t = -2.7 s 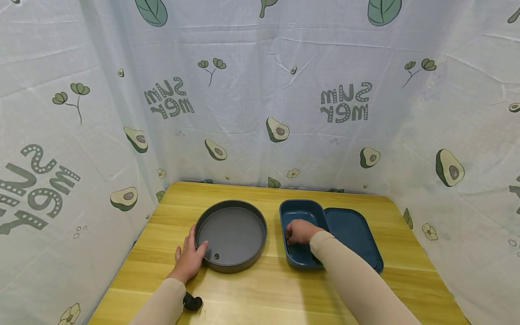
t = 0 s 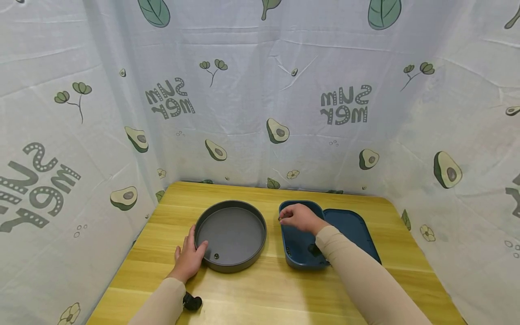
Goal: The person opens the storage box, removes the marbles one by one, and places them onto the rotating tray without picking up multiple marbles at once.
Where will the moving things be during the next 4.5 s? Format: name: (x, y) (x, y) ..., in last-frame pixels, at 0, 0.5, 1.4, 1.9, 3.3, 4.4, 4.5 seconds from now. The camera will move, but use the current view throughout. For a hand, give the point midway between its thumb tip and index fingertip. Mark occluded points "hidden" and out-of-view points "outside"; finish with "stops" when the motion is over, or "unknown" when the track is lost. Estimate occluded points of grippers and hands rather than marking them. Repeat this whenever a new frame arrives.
dark glass marble: (279, 219) (264, 226) (243, 236) (237, 238) (221, 241) stops
right hand: (290, 223) (272, 229) (250, 239) (244, 242) (255, 230) (303, 248) (306, 252)

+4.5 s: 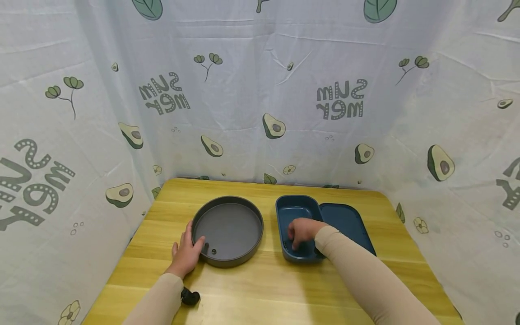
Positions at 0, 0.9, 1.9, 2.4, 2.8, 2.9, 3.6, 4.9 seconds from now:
dark glass marble: hidden hidden (284, 239) (284, 239) (284, 239) (284, 238) (284, 239) (284, 214)
right hand: (302, 247) (296, 244) (295, 243) (295, 244) (294, 244) (295, 244) (295, 244) (292, 217)

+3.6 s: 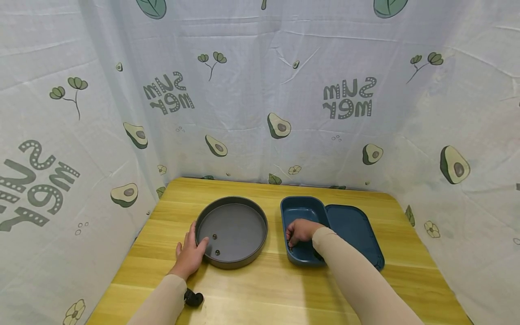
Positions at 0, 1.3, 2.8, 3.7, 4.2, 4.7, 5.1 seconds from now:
dark glass marble: (288, 242) (287, 220) (229, 232) (205, 259) stops
right hand: (300, 246) (297, 219) (252, 231) (302, 234) (323, 260) unknown

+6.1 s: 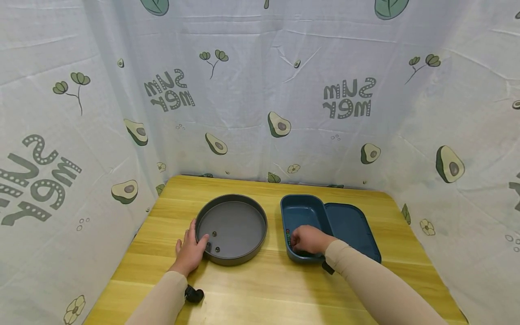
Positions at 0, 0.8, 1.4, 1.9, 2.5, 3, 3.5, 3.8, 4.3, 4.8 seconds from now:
reddish glass marble: (292, 242) (292, 241) (290, 236) (287, 231) (277, 222) (267, 223) (254, 225) (247, 227) (240, 231) (239, 233)
right hand: (303, 252) (303, 247) (300, 239) (297, 232) (287, 227) (275, 227) (262, 229) (254, 232) (249, 236) (247, 238)

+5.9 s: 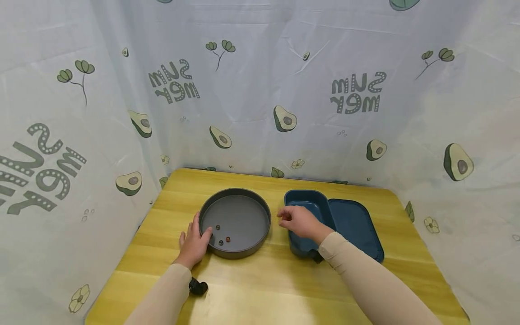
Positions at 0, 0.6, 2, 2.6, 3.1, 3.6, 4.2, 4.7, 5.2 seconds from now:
green glass marble: hidden hidden (299, 238) (299, 239) (298, 239) (298, 237) (295, 227) (286, 217) (270, 218)
right hand: (288, 223) (311, 244) (305, 248) (305, 246) (305, 246) (304, 244) (302, 230) (294, 222) (277, 223)

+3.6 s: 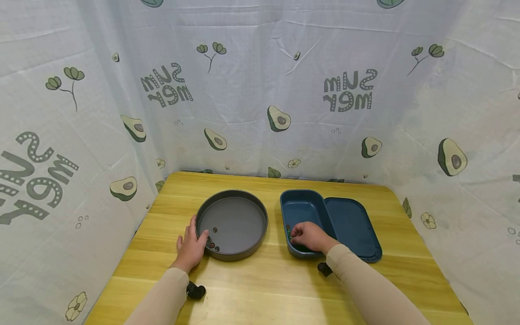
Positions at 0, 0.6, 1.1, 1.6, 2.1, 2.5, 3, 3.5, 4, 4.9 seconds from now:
green glass marble: (292, 237) (288, 227) (277, 218) (259, 220) (242, 222) (239, 223) (236, 228) (235, 232) (227, 245) (227, 245)
right hand: (301, 243) (299, 230) (289, 222) (272, 223) (254, 226) (251, 227) (248, 231) (247, 236) (248, 235) (286, 216)

